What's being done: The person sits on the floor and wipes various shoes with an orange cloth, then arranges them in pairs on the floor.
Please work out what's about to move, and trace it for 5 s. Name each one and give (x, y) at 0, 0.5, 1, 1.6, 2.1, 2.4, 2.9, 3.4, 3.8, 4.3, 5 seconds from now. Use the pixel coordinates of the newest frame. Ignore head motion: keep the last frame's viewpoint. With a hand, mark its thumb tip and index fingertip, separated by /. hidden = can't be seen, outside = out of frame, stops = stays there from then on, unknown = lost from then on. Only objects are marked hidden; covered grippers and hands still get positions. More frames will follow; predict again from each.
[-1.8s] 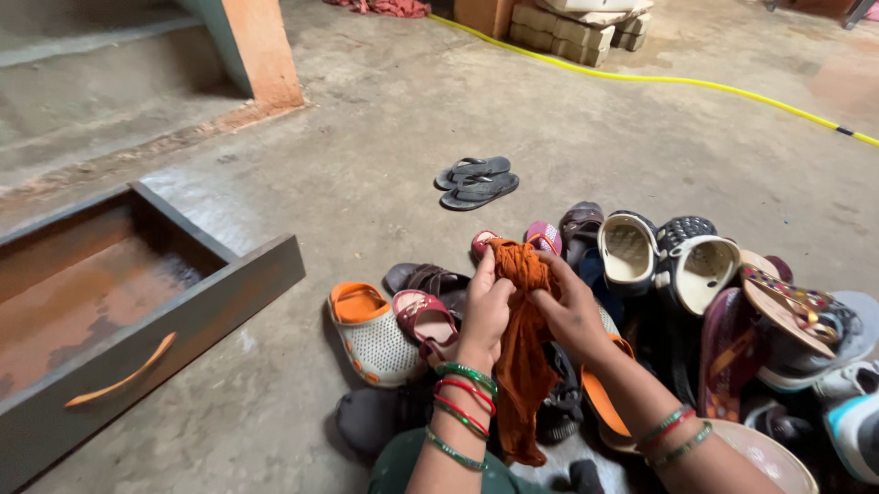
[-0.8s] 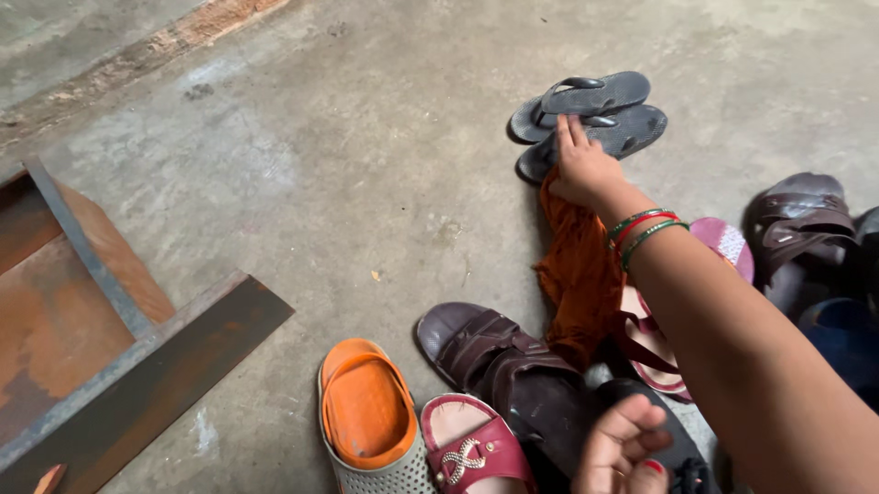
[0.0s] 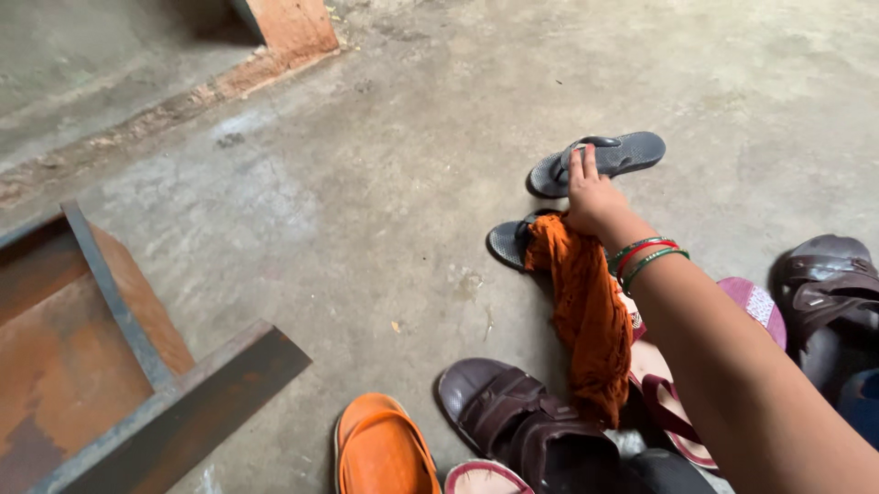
orange cloth: (588, 309) (588, 296) (596, 309) (581, 314) (568, 327) (568, 352) outside outside outside outside outside
dark grey flip-flop: (543, 244) (550, 235) (550, 235) (561, 254) (540, 283) (501, 359) hidden hidden outside hidden hidden
dark grey flip-flop: (599, 162) (598, 169) (595, 190) (587, 210) stops
right hand: (570, 216)/(577, 148) (572, 217)/(576, 160) (572, 249)/(576, 186) (569, 247)/(559, 206) (568, 272)/(564, 250) (583, 272)/(579, 257) outside outside outside outside outside

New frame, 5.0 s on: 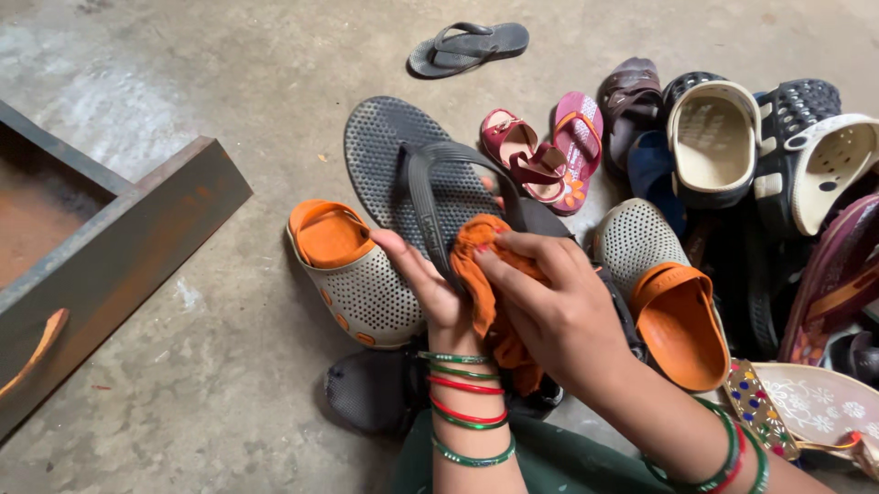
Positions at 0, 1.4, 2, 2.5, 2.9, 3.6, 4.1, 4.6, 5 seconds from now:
orange cloth: (488, 288) (541, 303) (559, 312) (474, 287) (488, 263) (574, 225) (564, 240) (577, 298) (532, 324)
dark grey flip-flop: (439, 196) (504, 192) (479, 207) (490, 200) (451, 212) (485, 206) (478, 205) (455, 206) (431, 218)
left hand: (377, 236)/(465, 184) (448, 228)/(513, 187) (430, 236)/(502, 199) (462, 227)/(506, 195) (529, 197)/(498, 179) (435, 236)/(465, 202) (406, 222)/(481, 189) (382, 236)/(424, 193) (364, 240)/(440, 186)
right hand: (501, 286)/(481, 243) (522, 235)/(506, 196) (579, 287)/(565, 250) (498, 288)/(478, 249) (468, 188)/(457, 147) (565, 96)/(558, 62) (558, 158)/(538, 127) (596, 259)/(580, 221) (546, 313)/(526, 281)

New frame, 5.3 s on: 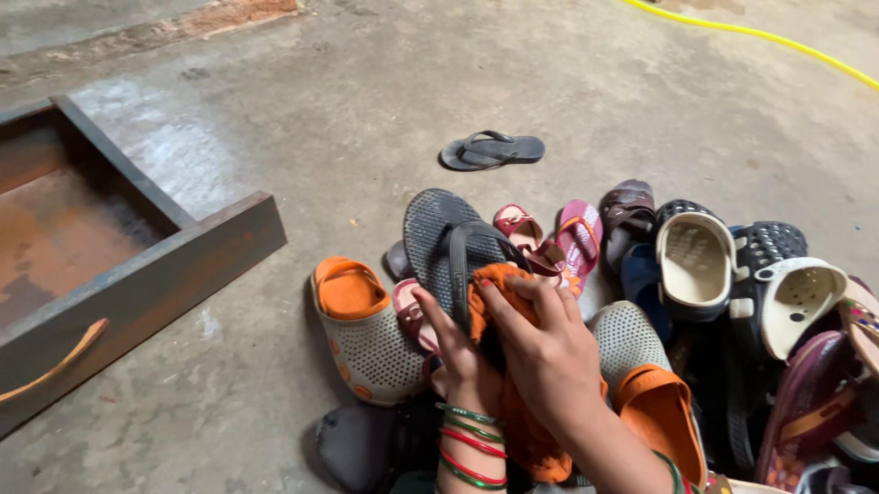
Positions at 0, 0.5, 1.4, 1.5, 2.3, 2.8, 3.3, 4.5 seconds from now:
orange cloth: (511, 370) (541, 390) (552, 397) (544, 376) (502, 253) (502, 214) (501, 340) (544, 437)
dark grey flip-flop: (464, 268) (498, 265) (471, 289) (462, 284) (427, 208) stops
dark grey flip-flop: (492, 151) (492, 151) (492, 151) (492, 151) (492, 151) (365, 56) (462, 243) (483, 390)
left hand: (416, 293)/(489, 269) (453, 290)/(510, 264) (406, 283)/(464, 260) (401, 282)/(439, 268) (415, 276)/(420, 259) (414, 265)/(419, 249) (452, 294)/(434, 232) (454, 326)/(526, 306)
right hand: (510, 332)/(497, 297) (514, 301)/(505, 272) (511, 300)/(525, 281) (504, 280)/(514, 265) (477, 186)/(475, 169) (488, 160)/(480, 130) (523, 333)/(500, 274) (553, 437)/(538, 401)

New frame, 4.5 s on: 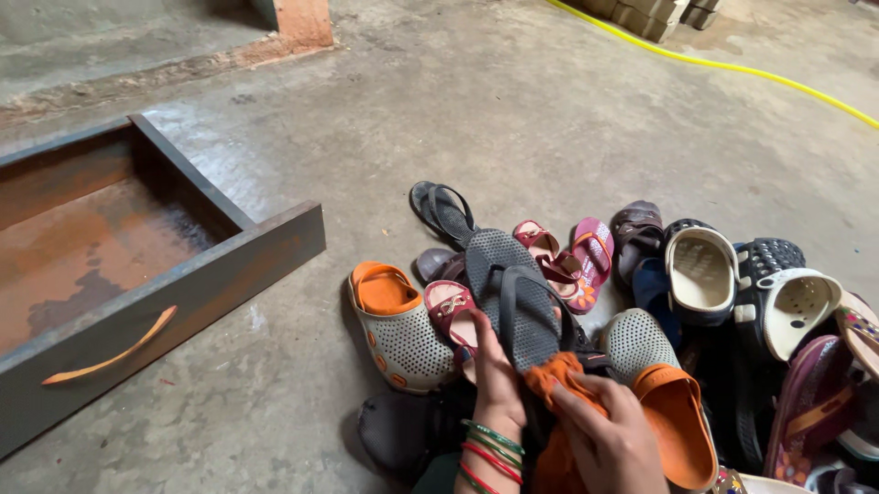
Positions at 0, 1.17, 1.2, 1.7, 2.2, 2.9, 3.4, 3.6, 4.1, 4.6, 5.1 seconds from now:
orange cloth: (556, 405) (560, 401) (562, 410) (567, 407) (563, 413) (619, 376) (614, 273) (574, 237) (598, 276) (585, 278) (615, 312)
dark grey flip-flop: (522, 309) (537, 298) (549, 299) (540, 302) (526, 304) (520, 337) (573, 347) (573, 358) (584, 355) (578, 366) (572, 345)
left hand: (474, 312)/(538, 296) (496, 316)/(564, 302) (506, 319)/(569, 304) (496, 323)/(563, 320) (481, 310)/(543, 293) (474, 302)/(541, 282) (520, 316)/(583, 321) (521, 319)/(574, 312) (549, 324)/(580, 296) (544, 320)/(575, 290) (520, 310)/(569, 303)
right hand: (564, 406)/(551, 373) (568, 373)/(565, 345) (574, 358)/(572, 330) (573, 371)/(573, 342) (571, 396)/(561, 368) (635, 333)/(639, 308) (616, 280)/(618, 259) (588, 256)/(587, 236) (607, 286)/(593, 267) (583, 287)/(571, 276) (634, 274)/(626, 255)

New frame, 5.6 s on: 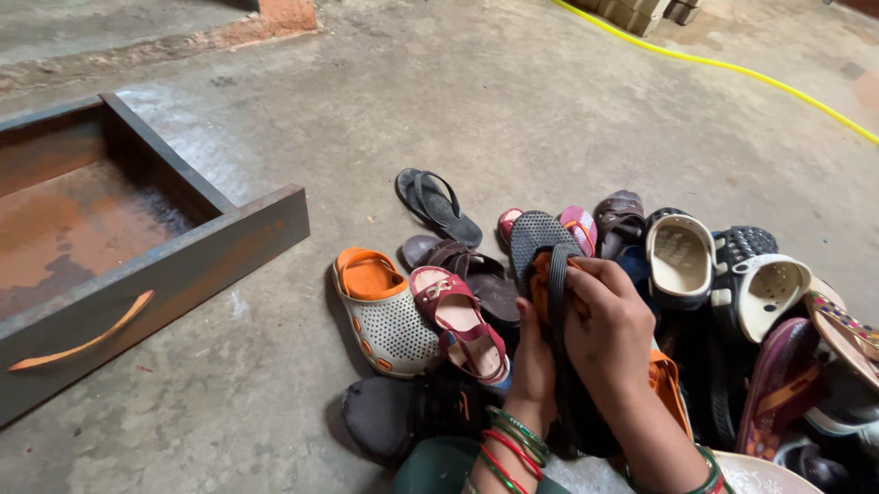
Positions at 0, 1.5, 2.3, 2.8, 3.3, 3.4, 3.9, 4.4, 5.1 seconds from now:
orange cloth: (547, 285) (539, 410) (586, 383) (567, 358) (555, 362) (546, 370) (548, 390) (567, 371) (597, 383)
dark grey flip-flop: (558, 316) (486, 297) (502, 311) (506, 311) (498, 278) (503, 272) (533, 284) (546, 289) (588, 290)
left hand: (515, 305)/(561, 286) (433, 289)/(490, 259) (448, 286)/(508, 254) (456, 287)/(513, 256) (465, 294)/(511, 275) (465, 293)/(518, 278) (492, 298)/(552, 290) (504, 298)/(571, 299) (546, 311)/(601, 301)
right hand: (567, 299)/(561, 276) (546, 439)/(533, 412) (593, 378)/(596, 355) (573, 353)/(572, 333) (558, 344)/(554, 317) (534, 336)/(528, 306) (553, 345)/(547, 320) (573, 364)/(569, 336) (608, 338)/(612, 302)

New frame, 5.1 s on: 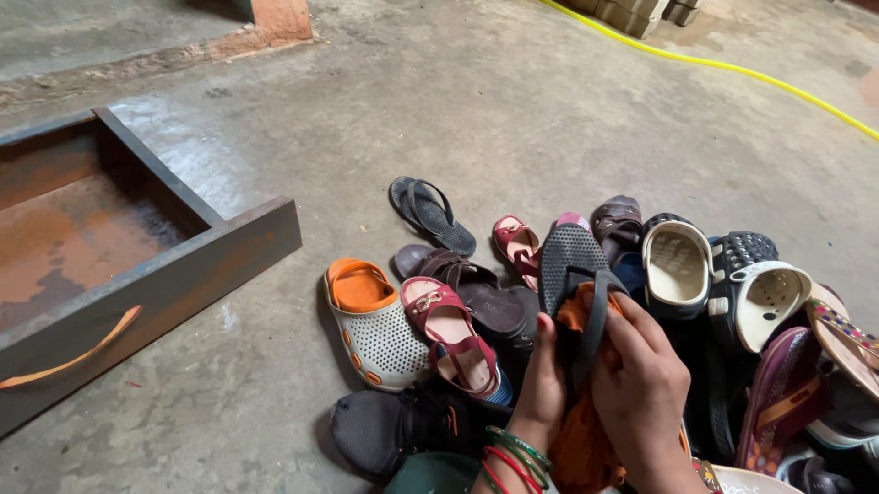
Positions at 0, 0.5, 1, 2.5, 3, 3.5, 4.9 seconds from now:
orange cloth: (584, 391) (570, 401) (588, 416) outside outside outside (651, 491)
dark grey flip-flop: (577, 295) (561, 293) (576, 304) (761, 433) (714, 407) hidden (582, 354)
left hand: (534, 317)/(591, 306) (519, 313)/(577, 301) (536, 321)/(595, 321) (691, 452)/(780, 444) (667, 414)/(748, 415) (627, 392)/(691, 386) (537, 370)/(590, 350)
right hand: (596, 344)/(598, 308) (579, 344)/(577, 310) (604, 371)/(598, 335) outside outside (699, 396)/(692, 359) outside/(653, 468)

